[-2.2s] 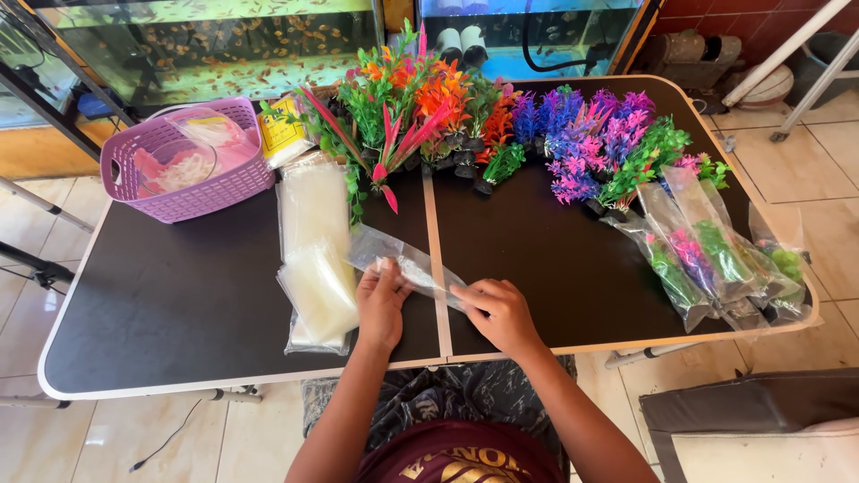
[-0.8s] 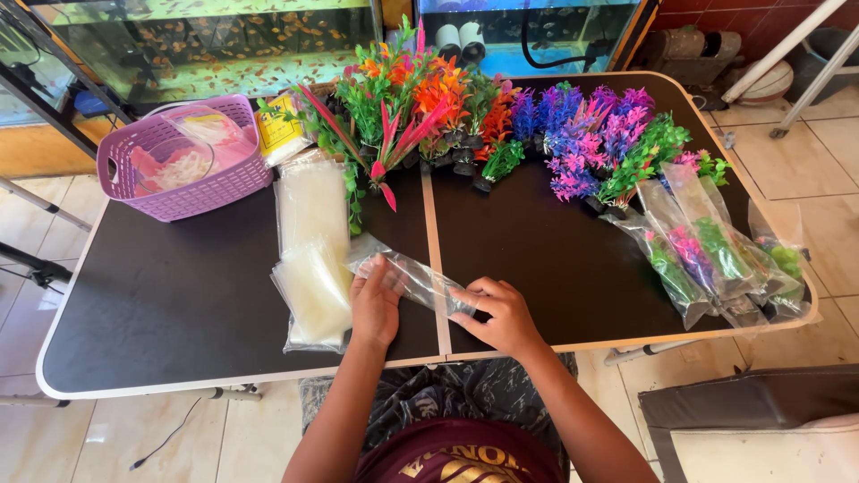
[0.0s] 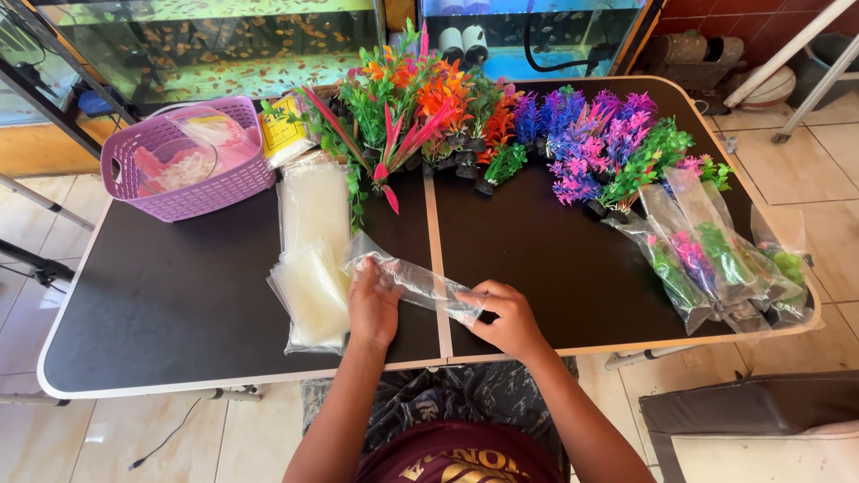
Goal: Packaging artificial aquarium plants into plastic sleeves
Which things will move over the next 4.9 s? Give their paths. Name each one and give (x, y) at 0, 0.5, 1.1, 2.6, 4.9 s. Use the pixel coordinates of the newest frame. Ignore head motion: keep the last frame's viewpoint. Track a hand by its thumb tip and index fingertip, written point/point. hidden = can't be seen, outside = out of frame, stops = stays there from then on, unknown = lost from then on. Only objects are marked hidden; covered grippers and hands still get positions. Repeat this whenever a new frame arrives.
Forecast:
clear plastic sleeve: (416, 280) (418, 281) (418, 279) (460, 245) (423, 228)
left hand: (367, 257)/(374, 263) (369, 261)/(366, 253) (362, 257)/(367, 259) (389, 261)/(368, 248) (461, 311)/(448, 276)
right hand: (462, 318)/(454, 296) (466, 316)/(459, 292) (483, 304)/(466, 282) (492, 289)/(499, 256) unknown

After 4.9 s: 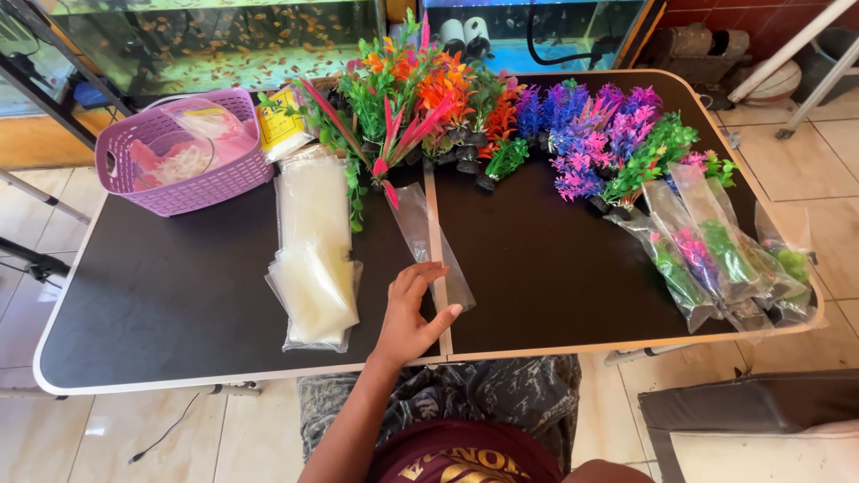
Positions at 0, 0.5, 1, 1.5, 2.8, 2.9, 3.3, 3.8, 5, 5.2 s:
small green artificial plant: (505, 161) (505, 161) (505, 161) (505, 161) (491, 244) (490, 244) (480, 244) (482, 247) stops
left hand: (462, 310)/(448, 275) (460, 308)/(448, 273) (462, 309)/(449, 277) (460, 308)/(449, 276) (482, 263)/(470, 237) (483, 265)/(470, 243) (470, 262)/(460, 255) (462, 260)/(461, 261) stops

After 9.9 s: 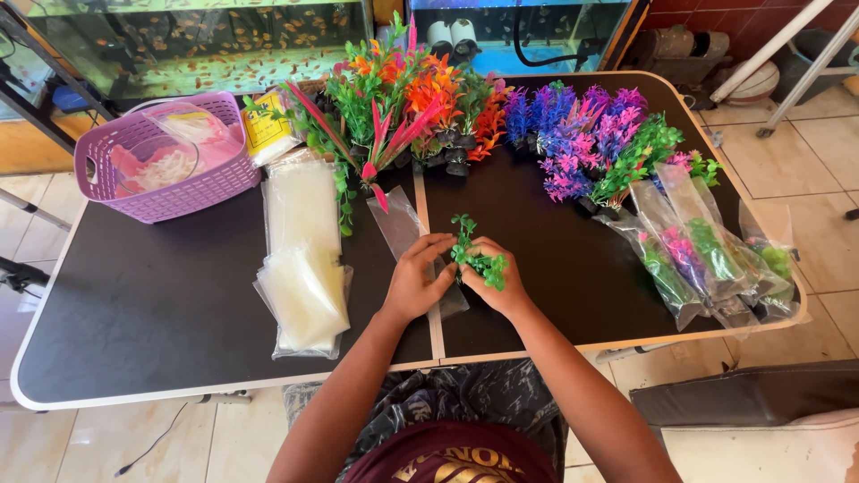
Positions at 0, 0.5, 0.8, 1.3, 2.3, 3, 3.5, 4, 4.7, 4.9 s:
left hand: (452, 264)/(455, 245) (450, 264)/(453, 258) (453, 269)/(450, 261) (448, 266)/(446, 261) (454, 266)/(450, 263) (459, 273)/(453, 268) (453, 258)/(452, 259) (457, 265)/(457, 264) (453, 260)/(452, 258) (453, 261)/(453, 258)

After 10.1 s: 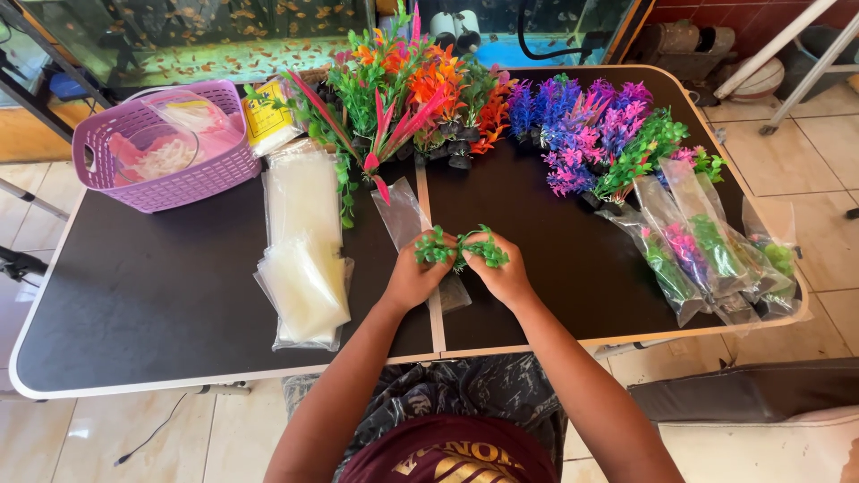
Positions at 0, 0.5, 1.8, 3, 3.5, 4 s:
left hand: (454, 253)/(456, 247) (456, 256)/(457, 252) (458, 255)/(456, 247) (462, 262)/(456, 249) (454, 253)/(454, 251) (466, 271)/(462, 261)

